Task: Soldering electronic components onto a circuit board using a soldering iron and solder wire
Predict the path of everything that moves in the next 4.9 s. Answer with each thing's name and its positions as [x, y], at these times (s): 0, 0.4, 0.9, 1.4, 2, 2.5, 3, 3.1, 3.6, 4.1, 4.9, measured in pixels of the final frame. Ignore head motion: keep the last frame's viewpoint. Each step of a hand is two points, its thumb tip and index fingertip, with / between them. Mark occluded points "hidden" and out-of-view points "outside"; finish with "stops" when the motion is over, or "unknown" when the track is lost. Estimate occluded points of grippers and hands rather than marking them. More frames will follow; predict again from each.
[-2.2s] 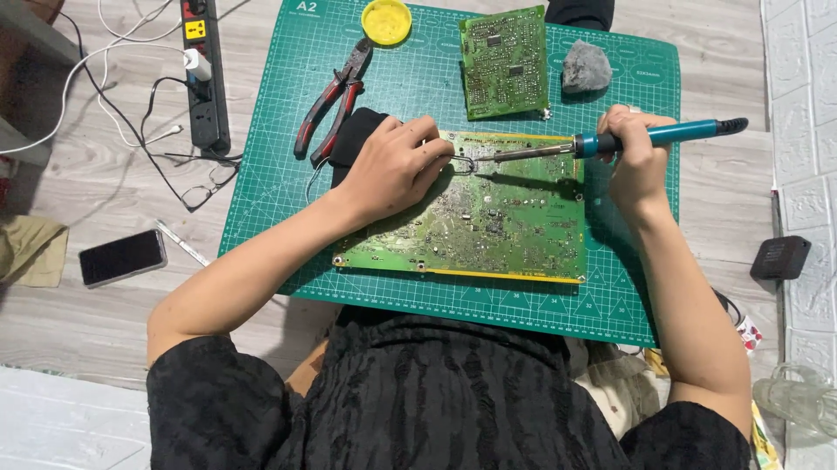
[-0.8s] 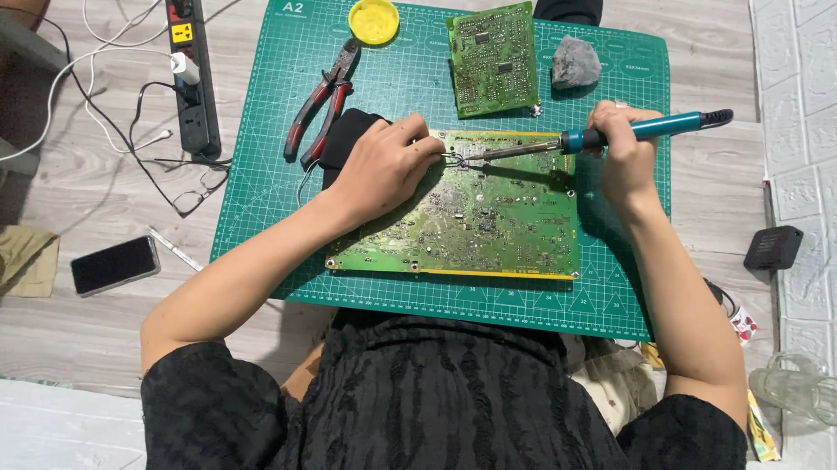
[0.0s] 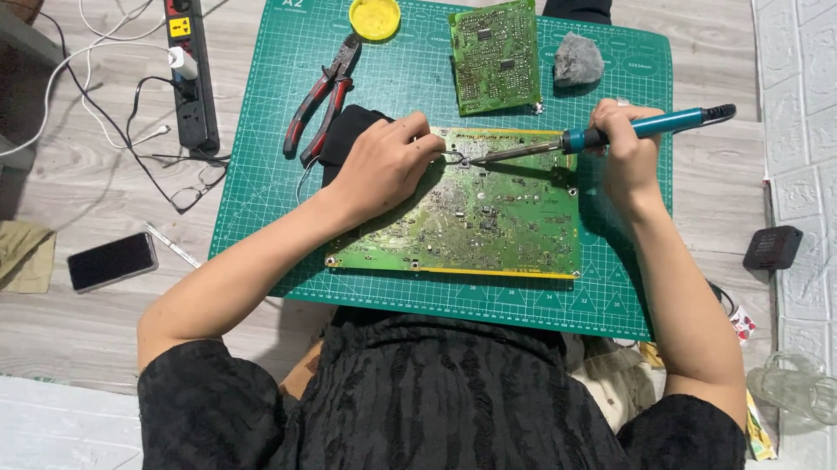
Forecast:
left hand: [440, 145]/[430, 152] [437, 145]/[434, 145] [436, 147]/[437, 145] [436, 151]/[436, 148] [436, 156]/[437, 148] [435, 155]/[437, 147] [433, 155]/[437, 148] [433, 155]/[436, 148] [435, 151]/[433, 152] [434, 150]/[436, 150] [432, 162]/[429, 157]
right hand: [600, 113]/[594, 142] [605, 113]/[598, 136] [611, 113]/[601, 120] [609, 113]/[599, 119] [613, 117]/[604, 118] [613, 117]/[604, 119] [617, 114]/[608, 116] [617, 114]/[609, 115] [609, 112]/[601, 120] [610, 109]/[600, 115] [603, 118]/[592, 125]

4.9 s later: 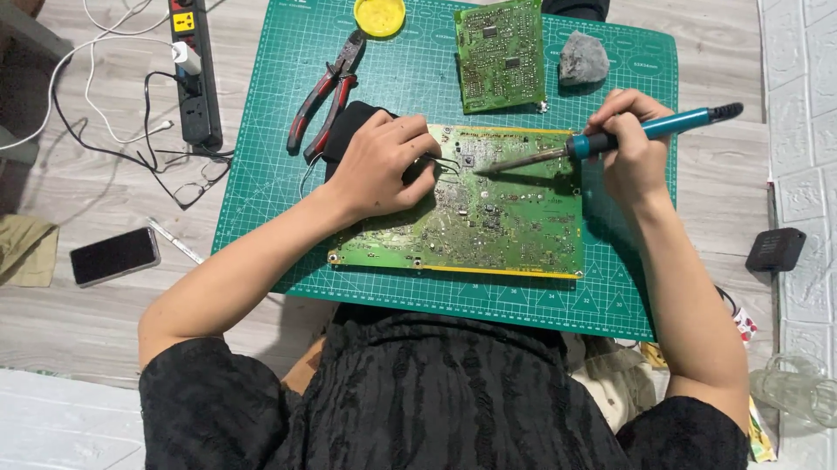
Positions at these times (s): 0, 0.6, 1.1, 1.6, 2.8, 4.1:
teal soldering iron: [596, 144] [596, 141] [595, 140] [590, 157] [576, 175] [610, 163]
left hand: [434, 160]/[431, 155] [433, 163]/[430, 158] [430, 162]/[429, 150] [433, 156]/[435, 144] [432, 151]/[430, 147] [429, 143]/[428, 144]
right hand: [606, 118]/[595, 124] [605, 117]/[597, 125] [611, 119]/[600, 124] [596, 130]/[585, 140] [577, 145]/[568, 167] [629, 121]/[620, 156]

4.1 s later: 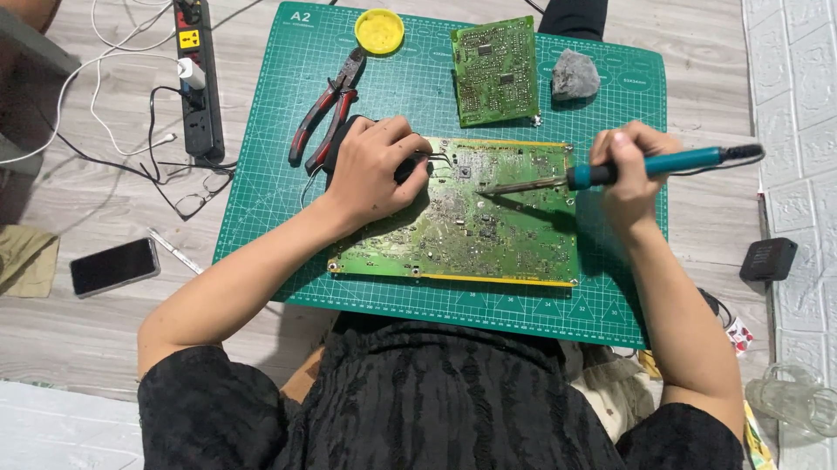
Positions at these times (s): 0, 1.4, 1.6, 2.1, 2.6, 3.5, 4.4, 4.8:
teal soldering iron: [602, 174] [594, 151] [596, 152] [604, 148] stops
solder wire: [435, 155] [430, 149] [432, 151] [431, 140] [437, 136] [442, 142] [445, 146] [446, 150]
left hand: [426, 156]/[425, 156] [422, 155]/[422, 151] [422, 157]/[423, 151] [421, 148]/[425, 140] [423, 146]/[428, 138] [427, 149]/[432, 143] [430, 151]/[437, 144] [433, 152]/[439, 146]
right hand: [618, 133]/[611, 167] [614, 110]/[605, 141] [618, 109]/[607, 139] [629, 105]/[616, 132] [625, 108]/[609, 135] [618, 106]/[608, 133] stops

